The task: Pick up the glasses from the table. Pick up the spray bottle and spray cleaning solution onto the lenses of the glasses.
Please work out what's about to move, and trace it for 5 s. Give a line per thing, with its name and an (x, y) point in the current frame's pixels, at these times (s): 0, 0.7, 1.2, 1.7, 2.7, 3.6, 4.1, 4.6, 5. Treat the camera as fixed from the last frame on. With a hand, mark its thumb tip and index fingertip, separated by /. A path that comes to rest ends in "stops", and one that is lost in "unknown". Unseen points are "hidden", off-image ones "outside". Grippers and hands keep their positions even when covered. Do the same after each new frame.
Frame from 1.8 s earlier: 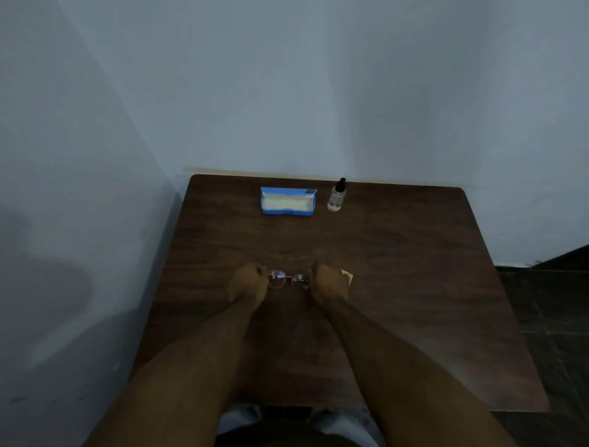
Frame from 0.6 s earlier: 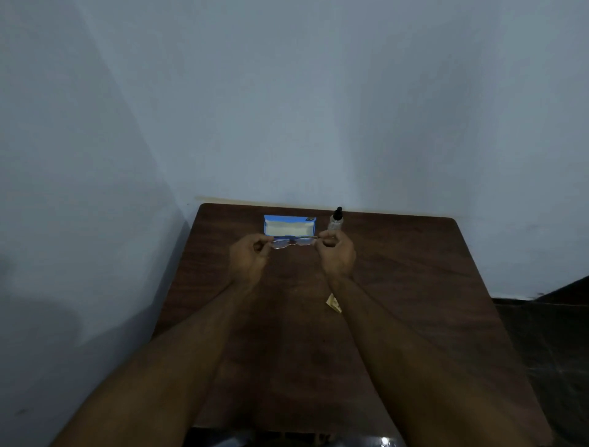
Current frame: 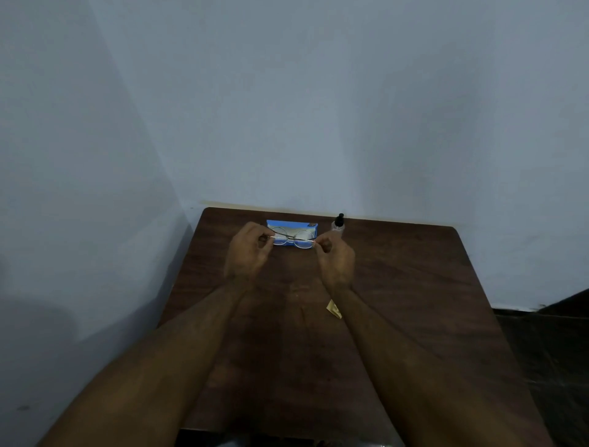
round wire-frame glasses: (294, 241) (289, 245) (289, 244) (293, 243) (293, 246) (305, 248) (306, 238) (305, 223) (286, 206)
small clear spray bottle with black nozzle: (338, 227) (338, 227) (338, 227) (338, 227) (338, 227) (338, 227) (338, 227) (339, 219) (340, 186)
left hand: (270, 240)/(270, 235) (276, 243)/(277, 241) (267, 247)/(267, 245) (276, 241)/(274, 241) (270, 233)/(268, 229) (274, 243)/(278, 238) (278, 234)/(279, 231) (278, 225)/(279, 219) (254, 210)/(255, 204)
right hand: (316, 247)/(316, 246) (295, 245)/(297, 245) (326, 231)/(323, 233) (330, 232)/(328, 235) (328, 227)/(325, 223) (326, 248)/(330, 258) (344, 240)/(351, 234) (333, 229)/(336, 224) (333, 193)/(342, 188)

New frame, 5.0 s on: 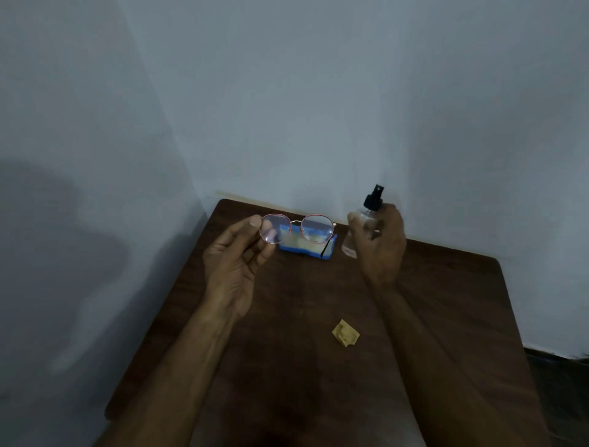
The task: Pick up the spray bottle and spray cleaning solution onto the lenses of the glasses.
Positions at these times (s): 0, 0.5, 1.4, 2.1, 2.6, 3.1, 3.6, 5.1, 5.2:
round wire-frame glasses: (296, 227) (274, 212) (263, 211) (267, 220) (257, 222) (256, 222) (262, 221) hidden (312, 262)
small clear spray bottle with black nozzle: (363, 223) (255, 251) (219, 263) (234, 263) (286, 260) (302, 252) (314, 254) hidden (390, 329)
left hand: (258, 228)/(260, 220) (232, 210)/(236, 205) (225, 211)/(230, 206) (230, 219)/(235, 214) (218, 218)/(221, 214) (216, 217)/(218, 212) (224, 214)/(226, 210) unknown
right hand: (356, 214)/(368, 208) (282, 238)/(307, 176) (263, 242)/(263, 202) (267, 241)/(269, 201) (307, 245)/(317, 211) (322, 245)/(328, 211) (328, 245)/(339, 213) unknown

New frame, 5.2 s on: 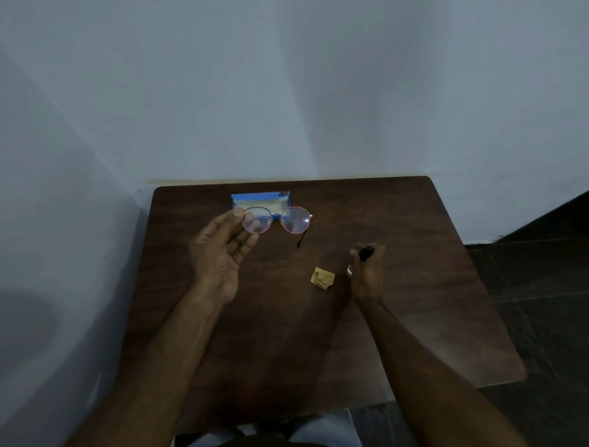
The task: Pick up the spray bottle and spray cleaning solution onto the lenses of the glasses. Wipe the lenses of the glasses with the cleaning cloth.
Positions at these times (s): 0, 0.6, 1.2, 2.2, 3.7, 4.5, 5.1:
round wire-frame glasses: (276, 218) (286, 222) (279, 231) (278, 192) (270, 182) (253, 182) (265, 167)
yellow cleaning cloth: (322, 278) (322, 278) (319, 277) (248, 206) (243, 200) (262, 181) (244, 192)
left hand: (242, 214)/(244, 210) (252, 218)/(254, 213) (245, 228)/(247, 224) (236, 203)/(239, 198) (232, 192)/(236, 189) (237, 187)/(243, 184) (223, 178)/(227, 173)
right hand: (355, 250)/(365, 248) (343, 281)/(371, 276) (327, 281)/(329, 274) (253, 222)/(251, 210) (256, 215)/(253, 211) (265, 188)/(268, 189) (252, 200)/(252, 200)

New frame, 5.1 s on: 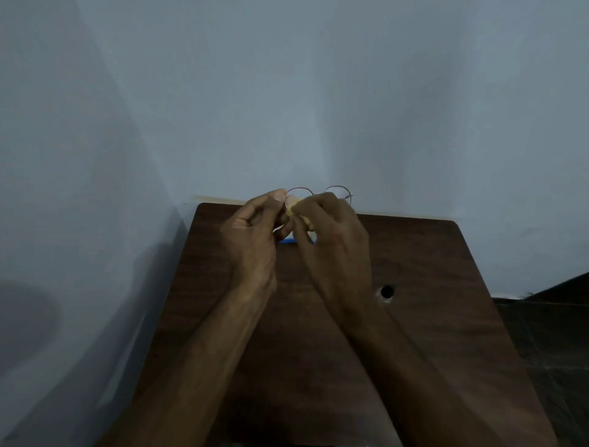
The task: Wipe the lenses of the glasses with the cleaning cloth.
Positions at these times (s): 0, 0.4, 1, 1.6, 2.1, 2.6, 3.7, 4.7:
round wire-frame glasses: (315, 194) (301, 204) (307, 203) (304, 197) (301, 192) (298, 186) (277, 173) (273, 177)
yellow cleaning cloth: (298, 213) (313, 198) (325, 195) (331, 192) (312, 190) (325, 186) (319, 174) (293, 167)
left hand: (279, 200)/(282, 196) (279, 202)/(282, 199) (270, 198)/(269, 194) (264, 195)/(268, 193) (263, 194)/(266, 190) (257, 187)/(261, 186) (256, 182)/(257, 169) (272, 183)/(265, 178)
right hand: (302, 221)/(302, 221) (319, 203)/(318, 204) (326, 200)/(326, 194) (336, 200)/(336, 197) (321, 203)/(319, 198) (334, 196)/(332, 192) (317, 168)/(322, 168) (305, 171)/(305, 168)

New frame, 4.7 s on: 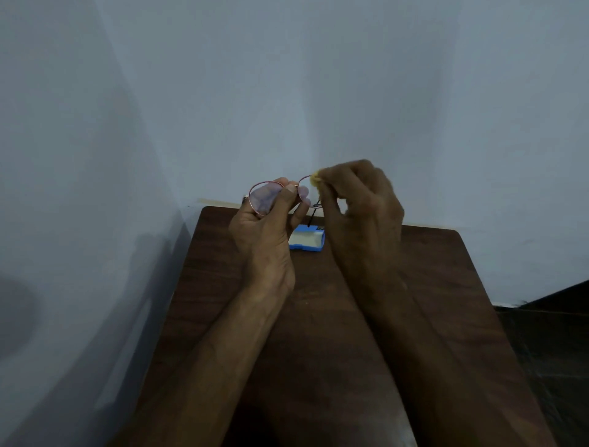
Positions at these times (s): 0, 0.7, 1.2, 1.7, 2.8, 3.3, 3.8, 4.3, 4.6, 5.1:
round wire-frame glasses: (294, 188) (281, 180) (283, 173) (282, 180) (308, 179) (299, 178) (300, 181) (286, 178) (280, 182) (296, 184)
yellow cleaning cloth: (317, 179) (323, 186) (313, 198) (317, 194) (365, 180) (312, 178) (332, 173) (305, 175) (299, 173) (335, 208)
left hand: (293, 194)/(286, 189) (286, 180)/(278, 170) (288, 173)/(279, 168) (286, 181)/(275, 179) (308, 183)/(302, 178) (305, 178)/(295, 176) (299, 183)/(291, 180) (296, 177)/(285, 173) (293, 185)/(284, 180) (294, 188)/(289, 178)
right hand: (329, 184)/(329, 180) (311, 176)/(316, 173) (309, 188)/(310, 186) (320, 191)/(319, 197) (362, 173)/(359, 169) (330, 189)/(326, 184) (349, 176)/(343, 172) (324, 187)/(317, 184) (323, 181)/(315, 178) (332, 186)/(332, 181)

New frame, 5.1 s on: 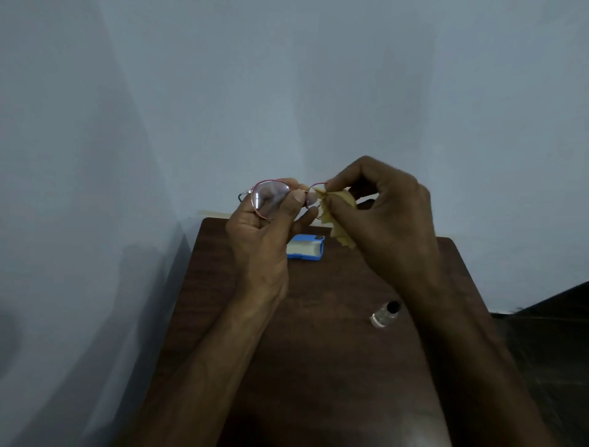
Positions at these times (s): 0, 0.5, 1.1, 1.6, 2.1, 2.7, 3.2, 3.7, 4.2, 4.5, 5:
round wire-frame glasses: (299, 194) (326, 200) (358, 188) (302, 201) (327, 192) (323, 194) (343, 198) (319, 191) (295, 210) (295, 215) (312, 206)
yellow cleaning cloth: (337, 216) (362, 215) (308, 216) (318, 207) (293, 214) (291, 218) (281, 205) (297, 218) (306, 200) (303, 204) (330, 207)
left hand: (297, 198)/(292, 189) (274, 194)/(302, 194) (288, 196)/(312, 202) (287, 198)/(310, 199) (282, 200)/(308, 202) (279, 206)/(301, 207) (286, 213)/(303, 212) (280, 204)/(304, 203) (280, 212)/(299, 210) (282, 215)/(301, 212) (270, 213)/(294, 210)
right hand: (333, 196)/(334, 191) (352, 195)/(356, 190) (304, 216)/(303, 209) (330, 194)/(330, 199) (306, 219)/(305, 218) (305, 213)/(303, 220) (297, 221)/(296, 225) (305, 221)/(304, 215) (324, 201)/(321, 204) (319, 202)/(317, 208) (343, 208)/(341, 207)

